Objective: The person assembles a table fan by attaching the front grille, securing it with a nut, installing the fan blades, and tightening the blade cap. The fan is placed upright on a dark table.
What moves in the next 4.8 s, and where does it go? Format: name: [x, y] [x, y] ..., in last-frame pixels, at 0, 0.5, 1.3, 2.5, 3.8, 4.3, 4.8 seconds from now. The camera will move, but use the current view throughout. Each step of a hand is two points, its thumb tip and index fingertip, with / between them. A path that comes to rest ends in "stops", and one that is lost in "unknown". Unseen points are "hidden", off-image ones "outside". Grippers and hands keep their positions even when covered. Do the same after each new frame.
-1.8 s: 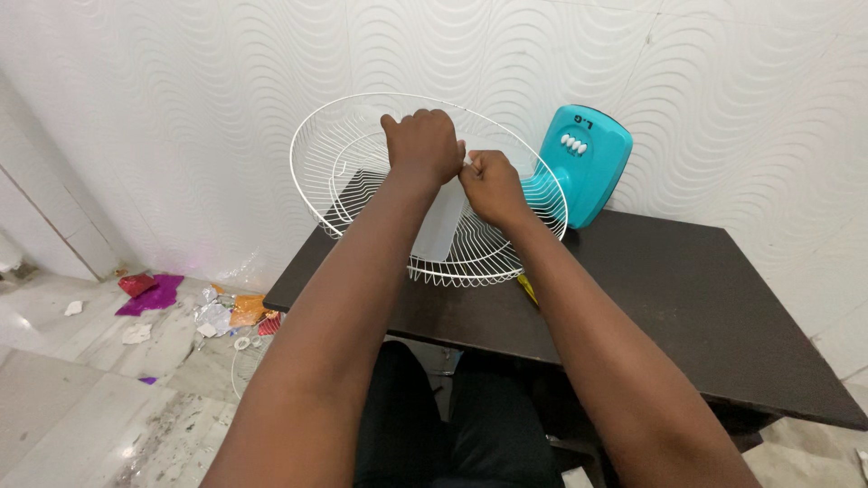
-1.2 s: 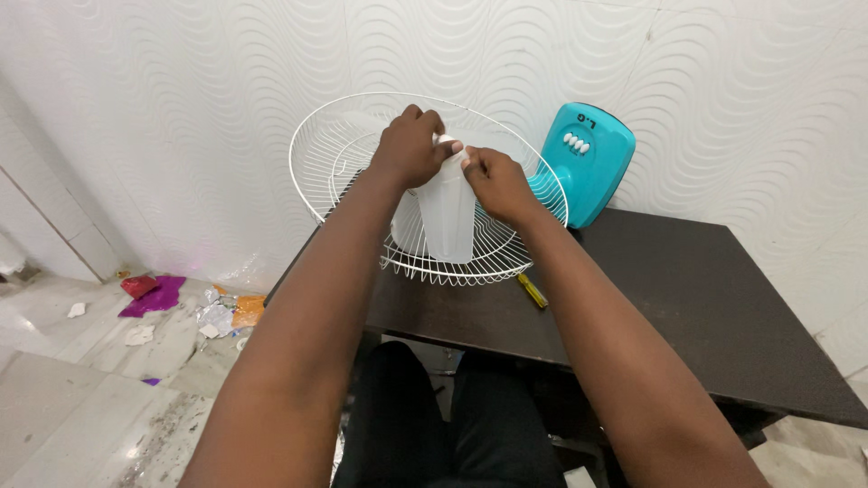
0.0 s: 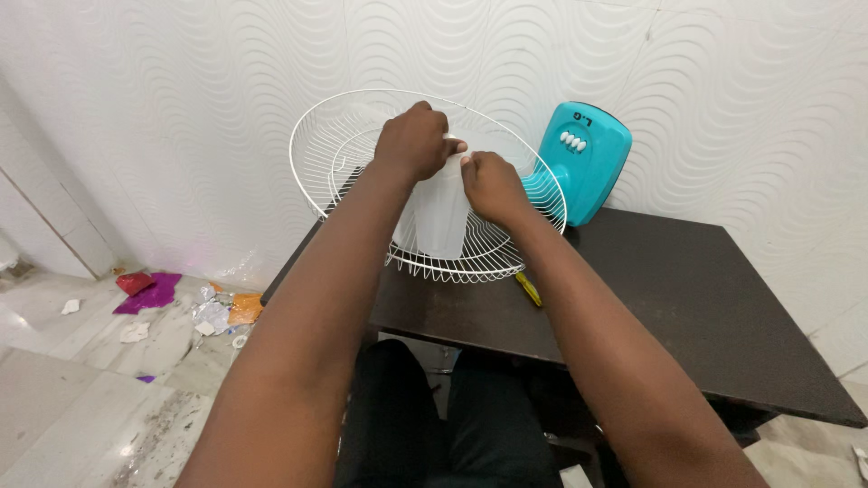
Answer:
left hand: [465, 145]/[437, 142] [462, 148]/[452, 142] [473, 153]/[452, 138] [468, 150]/[455, 139] [463, 147]/[449, 134] [464, 149]/[444, 140] [471, 151]/[435, 134]
right hand: [464, 159]/[470, 173] [470, 161]/[472, 156] [470, 170]/[466, 185] [482, 169]/[481, 161] [449, 186]/[446, 191] [451, 186]/[448, 193] [522, 168]/[531, 175]

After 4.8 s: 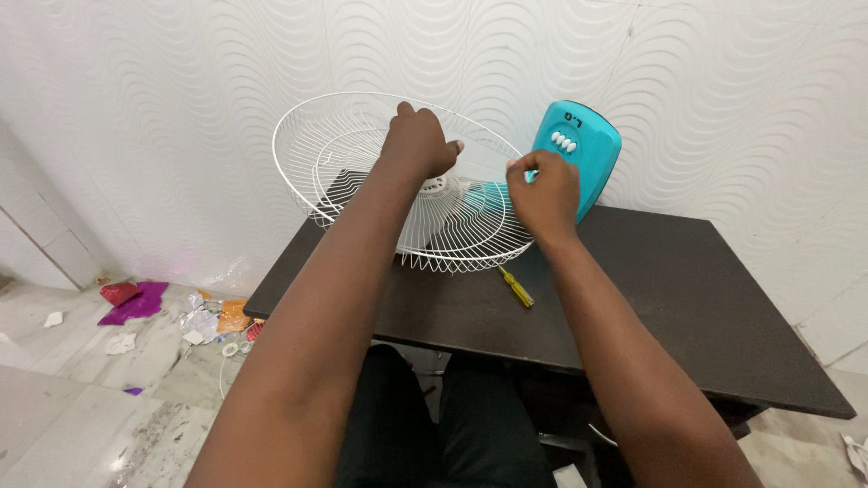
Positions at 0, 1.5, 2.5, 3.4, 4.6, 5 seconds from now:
teal table fan with white wire grille: [472, 184] [469, 188] [469, 194] [474, 184] [540, 128] [550, 123]
translucent three-blade fan rotor: [422, 152] [419, 146] [419, 151] [427, 133] [582, 41] [606, 58]
white blade cap: hidden [419, 131] [419, 139] [430, 119] [612, 39] [630, 64]
left hand: [459, 149]/[422, 132] [473, 260]/[487, 247] [422, 221]/[392, 195] [379, 220]/[305, 201] [442, 93]/[406, 0] [446, 90]/[434, 5]
right hand: [510, 165]/[519, 172] [549, 182]/[550, 192] [533, 222]/[538, 198] [528, 213]/[540, 199] [535, 190]/[556, 190] [541, 214]/[555, 198]

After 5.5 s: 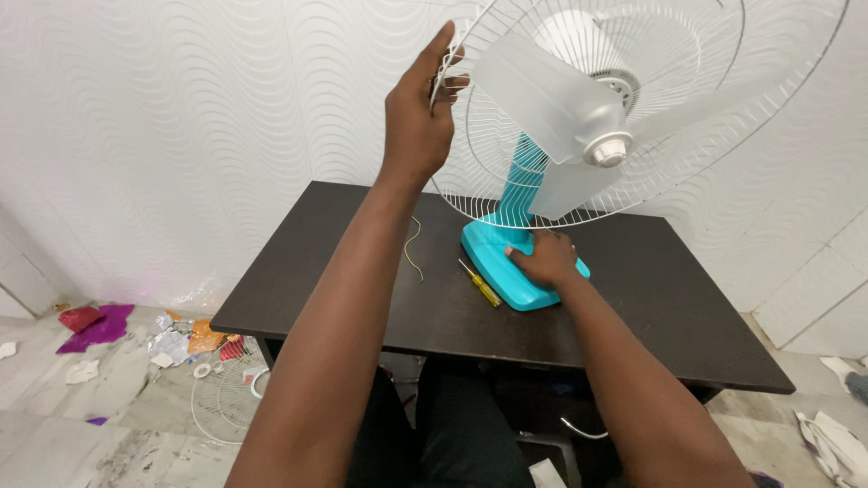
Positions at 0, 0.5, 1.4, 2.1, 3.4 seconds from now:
teal table fan with white wire grille: [549, 129] [550, 129] [528, 124] [531, 132] [531, 132]
translucent three-blade fan rotor: [597, 130] [598, 126] [563, 118] [571, 124] [571, 124]
white blade cap: [609, 150] [606, 145] [568, 134] [576, 139] [576, 139]
left hand: [446, 93]/[450, 28] [445, 92]/[449, 76] [419, 137]/[415, 126] [462, 234]/[459, 227] [444, 250]/[457, 247]
right hand: [509, 254]/[529, 233] [509, 261]/[532, 242] [482, 263]/[490, 245] [519, 253]/[520, 249] [557, 263]/[540, 264]

